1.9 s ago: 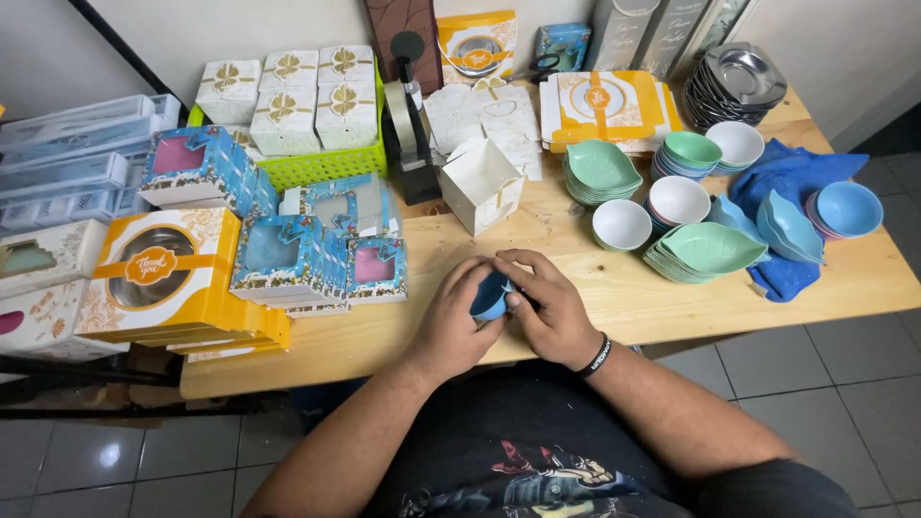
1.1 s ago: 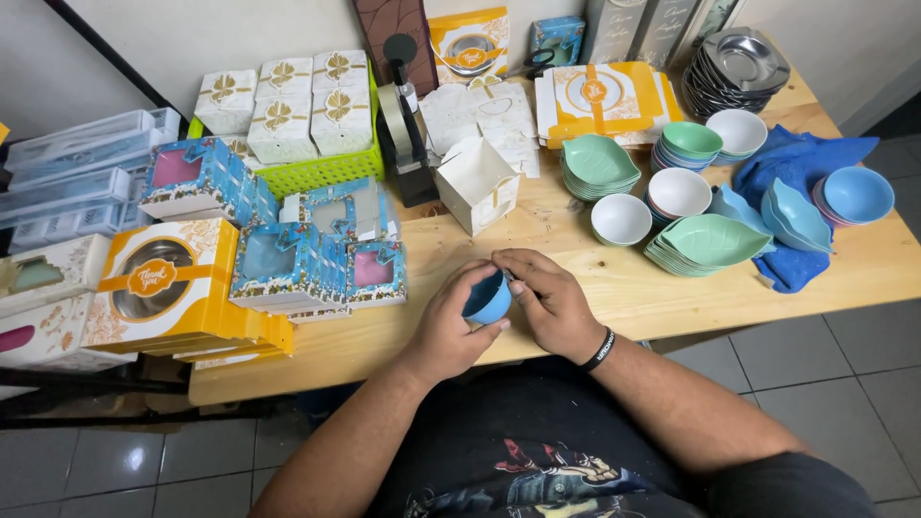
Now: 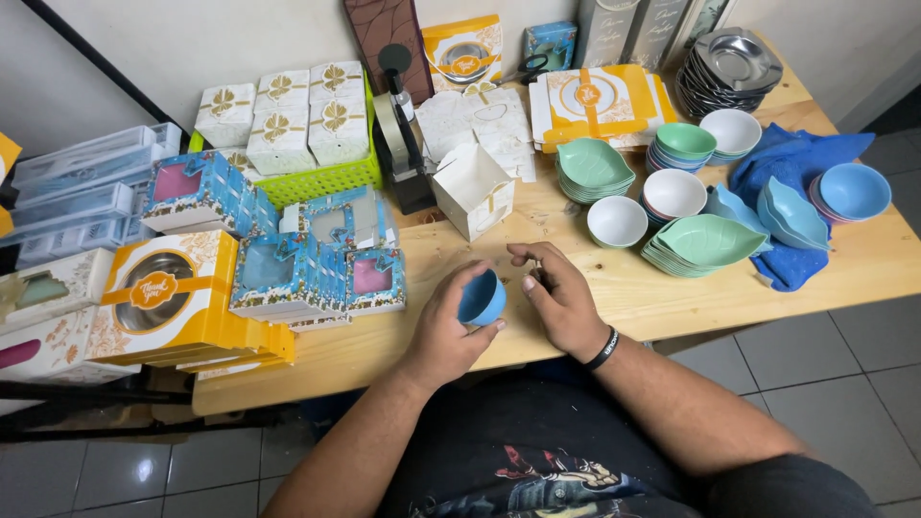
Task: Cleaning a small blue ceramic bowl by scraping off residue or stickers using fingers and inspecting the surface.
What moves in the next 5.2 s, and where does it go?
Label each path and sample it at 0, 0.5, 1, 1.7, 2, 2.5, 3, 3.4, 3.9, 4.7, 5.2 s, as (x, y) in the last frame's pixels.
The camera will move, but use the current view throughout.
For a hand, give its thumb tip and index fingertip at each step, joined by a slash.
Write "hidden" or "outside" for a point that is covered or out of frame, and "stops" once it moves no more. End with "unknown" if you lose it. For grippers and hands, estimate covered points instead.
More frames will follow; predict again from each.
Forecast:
small blue bowl: (481, 299) (473, 298) (468, 295) (473, 296) (473, 295) (474, 296) (475, 296) (476, 297) (476, 297) (477, 299) (502, 251)
small dark metal nail clipper: (540, 278) (529, 275) (531, 273) (528, 275) (530, 270) (526, 271) (525, 271) (525, 273) (525, 272) (524, 275) (532, 235)
left hand: (500, 323)/(483, 263) (496, 323)/(477, 261) (487, 311)/(467, 253) (490, 312)/(473, 255) (490, 312)/(473, 255) (492, 312)/(473, 256) (493, 312)/(475, 255) (495, 313)/(477, 255) (496, 315)/(478, 256) (491, 315)/(479, 256) (504, 285)/(488, 205)
right hand: (528, 275)/(511, 247) (519, 275)/(502, 246) (523, 275)/(507, 245) (518, 273)/(515, 276) (525, 266)/(518, 273) (518, 275)/(514, 266) (517, 277)/(513, 267) (515, 277)/(511, 270) (513, 277)/(510, 269) (511, 280)/(509, 271) (508, 244)/(502, 224)

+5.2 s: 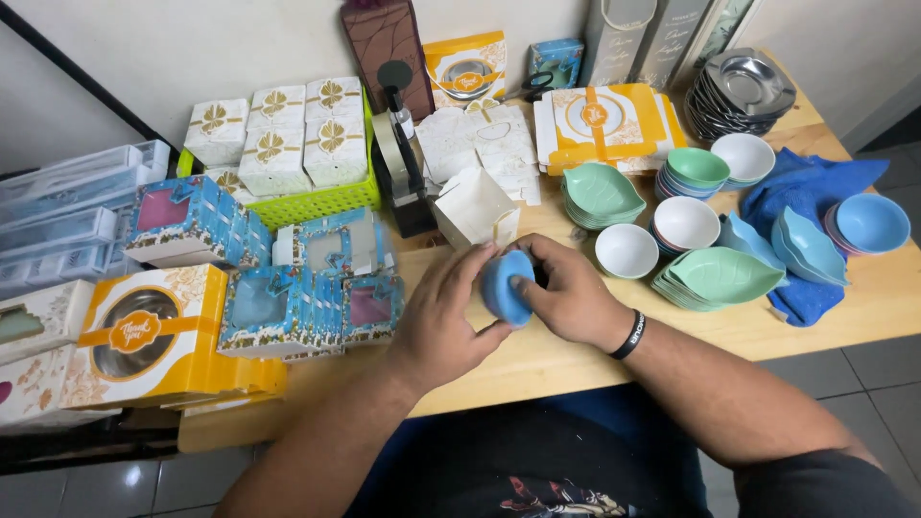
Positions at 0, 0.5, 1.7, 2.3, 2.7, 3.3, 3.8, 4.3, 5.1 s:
small blue bowl: (507, 286) (486, 278) (487, 272) (491, 276) (486, 270) (504, 285) (491, 274) (494, 279) (491, 283)
small dark metal nail clipper: (538, 269) (516, 238) (518, 257) (527, 248) (525, 252) (552, 221) (546, 234) (540, 248) (515, 254)
left hand: (508, 323)/(493, 243) (520, 323)/(488, 243) (513, 308)/(489, 240) (515, 308)/(497, 245) (512, 305)/(486, 237) (524, 317)/(510, 251) (516, 302)/(493, 236) (515, 315)/(483, 249) (520, 311)/(478, 262)
right hand: (513, 277)/(507, 257) (516, 241)/(497, 241) (511, 270)/(506, 257) (518, 250)/(511, 259) (515, 264)/(509, 249) (541, 223)/(528, 219) (514, 304)/(526, 288) (522, 257)/(514, 257) (518, 258)/(504, 248)

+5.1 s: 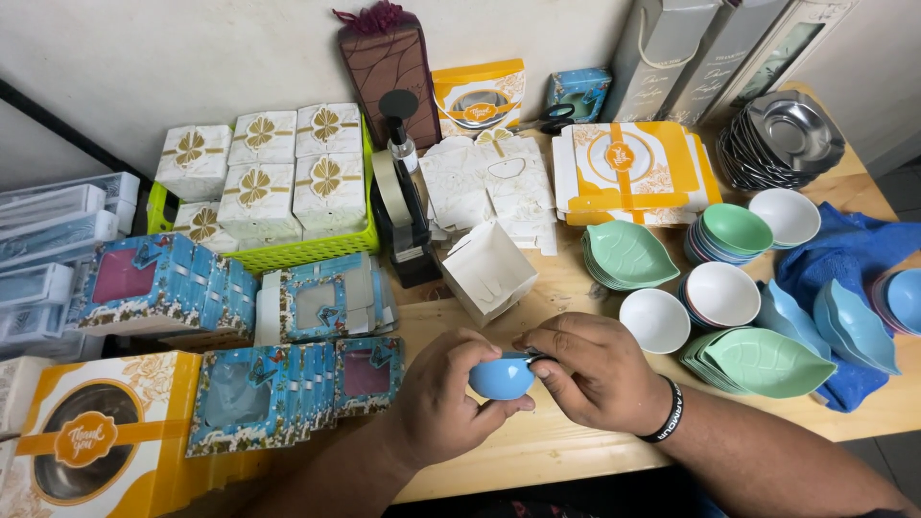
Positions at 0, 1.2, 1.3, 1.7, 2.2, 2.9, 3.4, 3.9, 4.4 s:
small blue bowl: (504, 376) (505, 373) (505, 372) (524, 368) (514, 363) (516, 353) (517, 349) (500, 358) (501, 367)
small dark metal nail clipper: (535, 355) (571, 350) (563, 359) (562, 357) (561, 354) (569, 366) (576, 375) (583, 385) (573, 364)
left hand: (536, 408)/(490, 354) (538, 410)/(499, 345) (537, 412)/(500, 344) (493, 387)/(500, 381) (481, 366)/(490, 378) (509, 397)/(504, 370) (523, 419)/(489, 306) (529, 405)/(490, 318) (527, 399)/(504, 326)
right hand: (540, 366)/(522, 343) (544, 373)/(534, 338) (533, 373)/(525, 356) (556, 334)/(544, 348) (529, 384)/(519, 335) (520, 391)/(539, 356) (539, 396)/(521, 388) (537, 392)/(519, 378) (545, 385)/(533, 368)

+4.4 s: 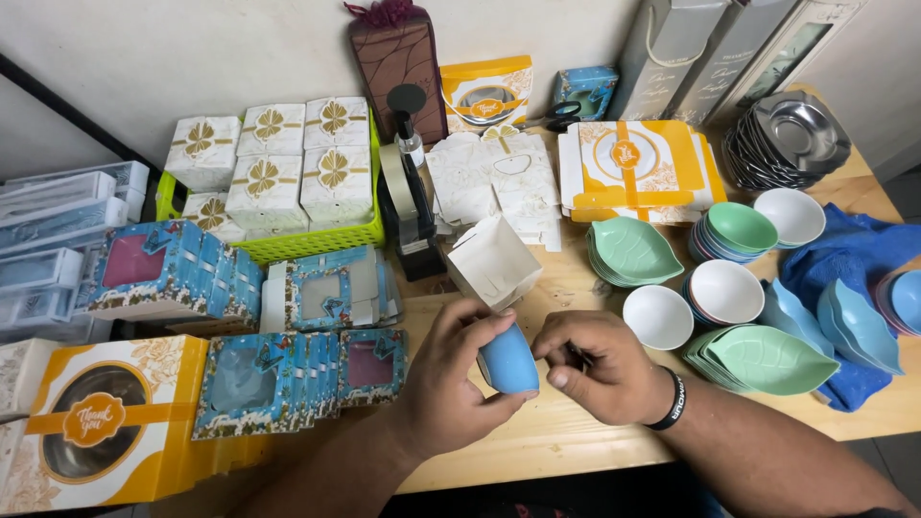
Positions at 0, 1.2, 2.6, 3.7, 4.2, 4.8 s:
small dark metal nail clipper: (578, 355) (542, 358) (558, 350) (548, 365) stops
left hand: (531, 391)/(510, 317) (538, 400)/(488, 333) (538, 403)/(488, 338) stops
right hand: (551, 375)/(538, 359) (532, 374)/(521, 349) (550, 359)/(534, 342) (538, 375)/(525, 354) stops

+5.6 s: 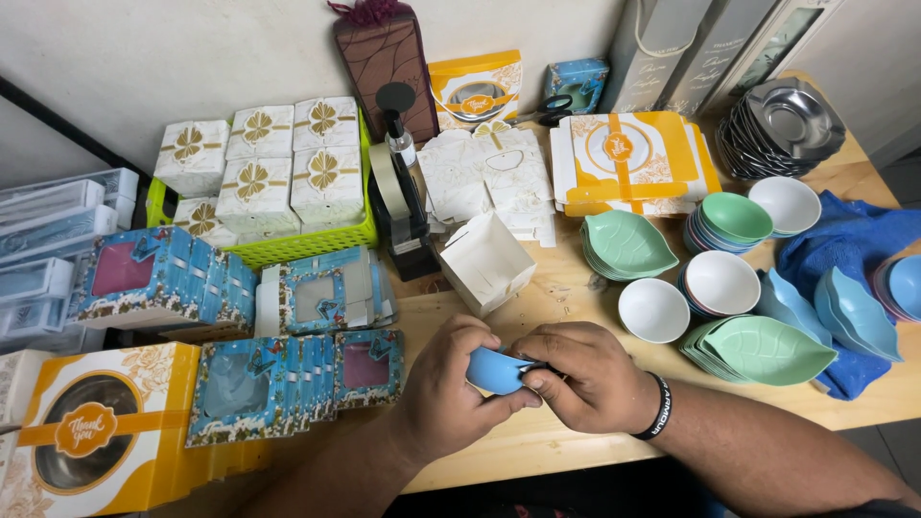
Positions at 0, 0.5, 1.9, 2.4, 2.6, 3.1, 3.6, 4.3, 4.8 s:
small blue bowl: (497, 371) (497, 372) (486, 370) (453, 429) (453, 425) (462, 424) (462, 428) (464, 425) (498, 375)
small dark metal nail clipper: (543, 367) (543, 366) (547, 344) (603, 418) (582, 508) (619, 424) outside (597, 434) (575, 345)
left hand: (537, 401)/(491, 345) (538, 406)/(492, 346) (522, 409)/(479, 333) (472, 462)/(439, 381) (473, 452)/(443, 379) (479, 450)/(450, 374) (484, 456)/(455, 379) (486, 453)/(463, 377) (486, 399)/(508, 319)
right hand: (531, 376)/(512, 355) (534, 377)/(511, 356) (537, 360)/(523, 328) (582, 418)/(570, 400) outside/(540, 483) (591, 428)/(571, 386) outside outside (542, 358)/(533, 329)

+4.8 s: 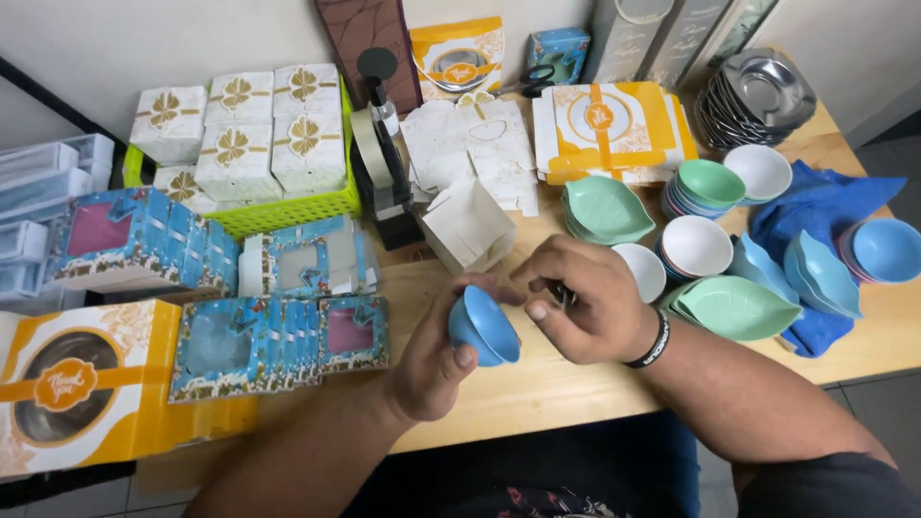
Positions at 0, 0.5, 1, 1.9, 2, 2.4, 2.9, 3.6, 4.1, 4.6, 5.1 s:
small dark metal nail clipper: (555, 294) (545, 332) (549, 311) (550, 308) (547, 302) (528, 305) (523, 305) (519, 304) (532, 298) (528, 303) (522, 304)
left hand: (470, 347)/(492, 276) (478, 360)/(470, 307) (487, 345)/(481, 311) (502, 352)/(485, 313) (505, 354)/(485, 312) (508, 351)/(482, 307) (511, 352)/(483, 303) (513, 354)/(485, 304) (504, 349)/(480, 302) (495, 346)/(479, 303) (489, 344)/(480, 302)
right hand: (524, 305)/(515, 281) (518, 338)/(509, 323) (531, 311)/(522, 311) (530, 305)/(521, 308) (535, 311)/(519, 301) (527, 314)/(506, 293) (526, 310)/(505, 291) (529, 308)/(509, 298) (538, 308)/(513, 288) (531, 311)/(510, 292) (528, 309)/(510, 296)

